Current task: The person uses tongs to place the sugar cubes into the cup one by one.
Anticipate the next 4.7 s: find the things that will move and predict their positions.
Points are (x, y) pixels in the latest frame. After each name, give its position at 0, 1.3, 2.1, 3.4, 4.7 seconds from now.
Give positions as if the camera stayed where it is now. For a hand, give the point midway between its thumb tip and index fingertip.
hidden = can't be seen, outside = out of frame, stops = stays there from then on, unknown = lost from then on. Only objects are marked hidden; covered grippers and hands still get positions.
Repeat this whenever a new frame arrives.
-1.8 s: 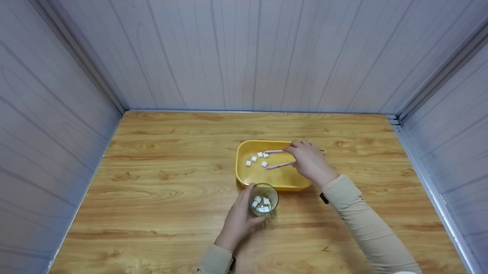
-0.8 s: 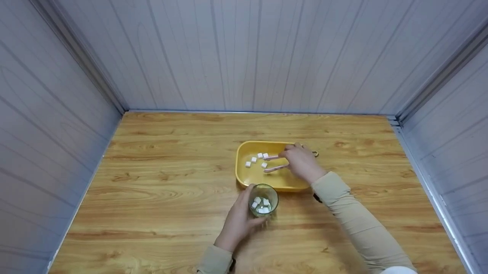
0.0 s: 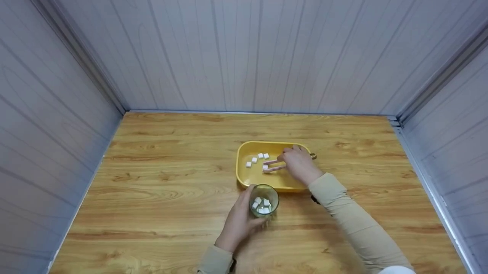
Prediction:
pink tongs: (283, 164) (283, 165) (286, 165) (292, 168) (295, 168)
right hand: (280, 161) (280, 162) (283, 163) (290, 167) (295, 167)

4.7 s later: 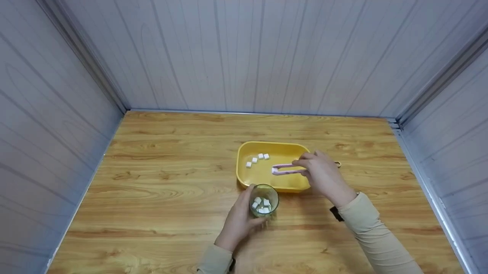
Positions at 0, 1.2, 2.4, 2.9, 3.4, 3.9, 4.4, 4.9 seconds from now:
pink tongs: (295, 168) (289, 183) (288, 190) (289, 191) (289, 186) (291, 170) (289, 159) (288, 152)
white sugar cube: (274, 170) (266, 187) (261, 205) (261, 205) (261, 205) hidden hidden hidden
right hand: (295, 167) (288, 181) (287, 190) (287, 189) (288, 184) (287, 169) (286, 159) (284, 152)

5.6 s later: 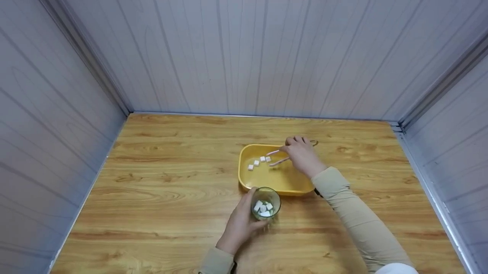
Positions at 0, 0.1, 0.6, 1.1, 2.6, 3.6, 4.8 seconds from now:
pink tongs: (287, 154) (286, 153) (284, 154) (283, 154) (285, 158) (293, 159) (293, 169)
white sugar cube: (268, 159) (268, 159) (268, 159) (269, 160) (272, 163) (276, 163) (274, 173)
right hand: (282, 152) (282, 152) (280, 151) (281, 152) (284, 155) (290, 159) (294, 168)

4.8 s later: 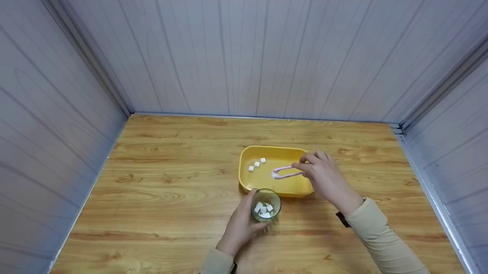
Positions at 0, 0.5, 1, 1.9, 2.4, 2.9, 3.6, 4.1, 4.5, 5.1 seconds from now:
pink tongs: (294, 170) (292, 189) (291, 192) (289, 197) (290, 196) (290, 194) (291, 185) (290, 173) (287, 166) (285, 161)
white sugar cube: (274, 174) (272, 194) (270, 198) (269, 203) hidden hidden hidden hidden hidden hidden
right hand: (295, 170) (293, 187) (290, 192) (288, 197) (288, 196) (289, 194) (289, 184) (287, 172) (284, 165) (282, 160)

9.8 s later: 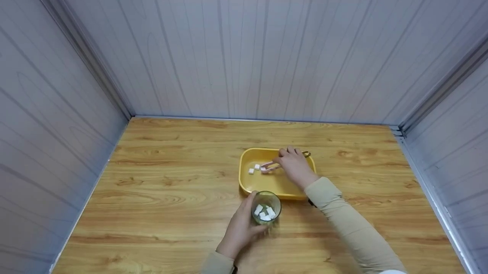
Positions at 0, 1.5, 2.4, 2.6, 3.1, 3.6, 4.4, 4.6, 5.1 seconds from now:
pink tongs: (279, 164) (289, 167) (290, 179) (288, 186) (286, 198) (286, 201) (288, 198) (289, 197) (289, 184)
white sugar cube: (263, 169) (272, 171) (270, 184) (267, 192) (267, 206) stops
right hand: (275, 162) (287, 166) (290, 178) (288, 185) (286, 198) (285, 201) (289, 196) (289, 194) (289, 182)

